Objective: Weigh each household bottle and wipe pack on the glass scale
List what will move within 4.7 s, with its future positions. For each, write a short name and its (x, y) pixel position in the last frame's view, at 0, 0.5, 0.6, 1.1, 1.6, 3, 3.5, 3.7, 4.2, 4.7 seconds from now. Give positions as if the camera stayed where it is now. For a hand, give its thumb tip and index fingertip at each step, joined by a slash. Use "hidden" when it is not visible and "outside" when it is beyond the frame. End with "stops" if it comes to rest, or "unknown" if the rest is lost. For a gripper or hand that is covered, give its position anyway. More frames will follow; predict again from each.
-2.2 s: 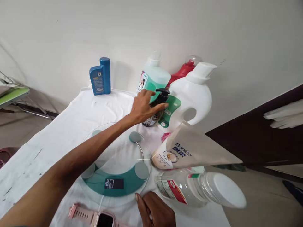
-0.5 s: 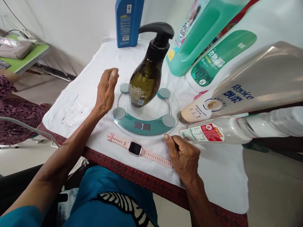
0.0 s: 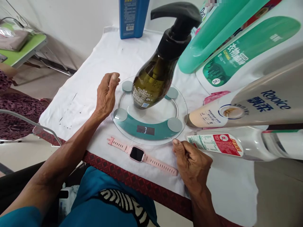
dark olive pump bottle: (156, 73) (156, 73) (156, 73) (156, 73) (150, 82) outside outside stops
translucent jug of green liquid: (215, 28) (215, 28) (215, 28) (215, 28) (215, 28) (215, 28) (215, 28) outside outside outside
left hand: (116, 74)/(122, 79) (118, 75)/(123, 80) (118, 75)/(123, 80) (137, 93)/(130, 77) (150, 105)/(137, 82) (144, 22)/(123, 2) outside/(251, 13) outside/(262, 3) outside unknown

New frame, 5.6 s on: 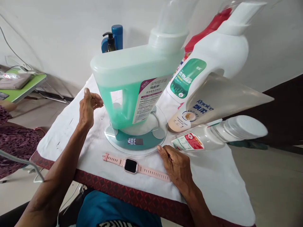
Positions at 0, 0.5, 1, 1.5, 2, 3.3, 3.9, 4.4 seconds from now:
translucent jug of green liquid: (136, 85) (136, 85) (136, 85) (136, 85) (135, 86) (116, 51) (115, 57) (115, 57)
beige Rejoice tube: (208, 104) (208, 104) (208, 104) (208, 104) (208, 104) (208, 104) (208, 104) (208, 86)
left hand: (87, 86)/(99, 100) (104, 99)/(107, 111) (107, 99)/(107, 112) (102, 97)/(106, 110) (121, 90)/(117, 101) (110, 38)/(104, 59) (193, 83)/(181, 69) (228, 78)/(208, 83)

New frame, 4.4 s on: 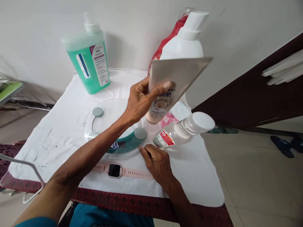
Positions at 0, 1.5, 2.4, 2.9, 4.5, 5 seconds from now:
beige Rejoice tube: (169, 88) (117, 93) (117, 93) (116, 93) (65, 58) (67, 63)
left hand: (176, 82)/(167, 86) (81, 106)/(88, 111) (87, 108)/(90, 114) (109, 119)/(107, 108) (78, 69)/(74, 78) (153, 115)/(140, 83)

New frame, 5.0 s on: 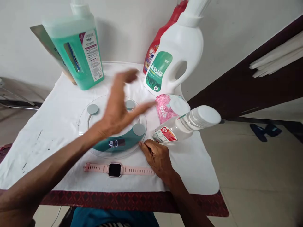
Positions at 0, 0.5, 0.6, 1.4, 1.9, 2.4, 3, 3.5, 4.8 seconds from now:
clear bottle with red label: (182, 127) (179, 120) (177, 112) (116, 94) (111, 100) (111, 100) (111, 100) (111, 100) (110, 43)
left hand: (158, 110)/(141, 74) (184, 135)/(175, 115) (186, 129)/(173, 109) (122, 110)/(112, 95) (101, 109)/(96, 95) (83, 108)/(86, 105) (87, 110)/(91, 108) (101, 118)/(97, 106) (115, 53)/(104, 40)
right hand: (140, 143)/(147, 155) (137, 138)/(139, 145) (141, 142)/(143, 150) (140, 142)/(148, 155) (147, 121)/(150, 126) (149, 112)/(146, 120) (145, 113)/(146, 121) (145, 113)/(145, 121) (147, 110)/(150, 122)

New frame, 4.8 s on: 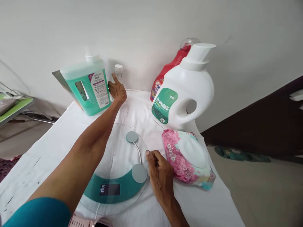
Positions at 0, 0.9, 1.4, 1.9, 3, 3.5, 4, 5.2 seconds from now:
clear bottle with red label: (118, 77) (113, 85) stops
pink wet wipes pack: (187, 158) (179, 144) (198, 153) (130, 176) (103, 164) (103, 164) (104, 166) (107, 152)
left hand: (123, 84)/(114, 74) (237, 190)/(205, 138) (203, 151)/(196, 131) (113, 194)/(120, 153) (66, 156)/(74, 150) (71, 167)/(78, 158) (105, 193)/(96, 151) (95, 158)/(92, 136)

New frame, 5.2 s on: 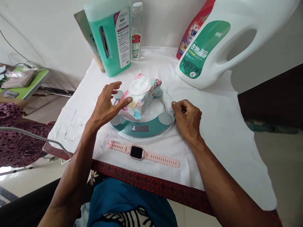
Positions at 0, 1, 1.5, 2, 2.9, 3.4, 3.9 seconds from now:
pink wet wipes pack: (141, 95) (142, 94) (93, 79) (101, 78) (100, 81) stops
white detergent jug with green label: (232, 37) (232, 37) (232, 37) (232, 37) (229, 31) (234, 31) hidden
left hand: (132, 98)/(123, 83) (143, 98)/(134, 83) (94, 74)/(84, 74) (100, 66)/(84, 63) (104, 91)/(104, 97) (110, 92)/(114, 95) (113, 95)/(113, 91)
right hand: (173, 102)/(175, 111) (173, 102)/(175, 111) (172, 101)/(175, 112) (171, 102)/(174, 111) (247, 34)/(264, 39) (238, 33)/(244, 45) unknown

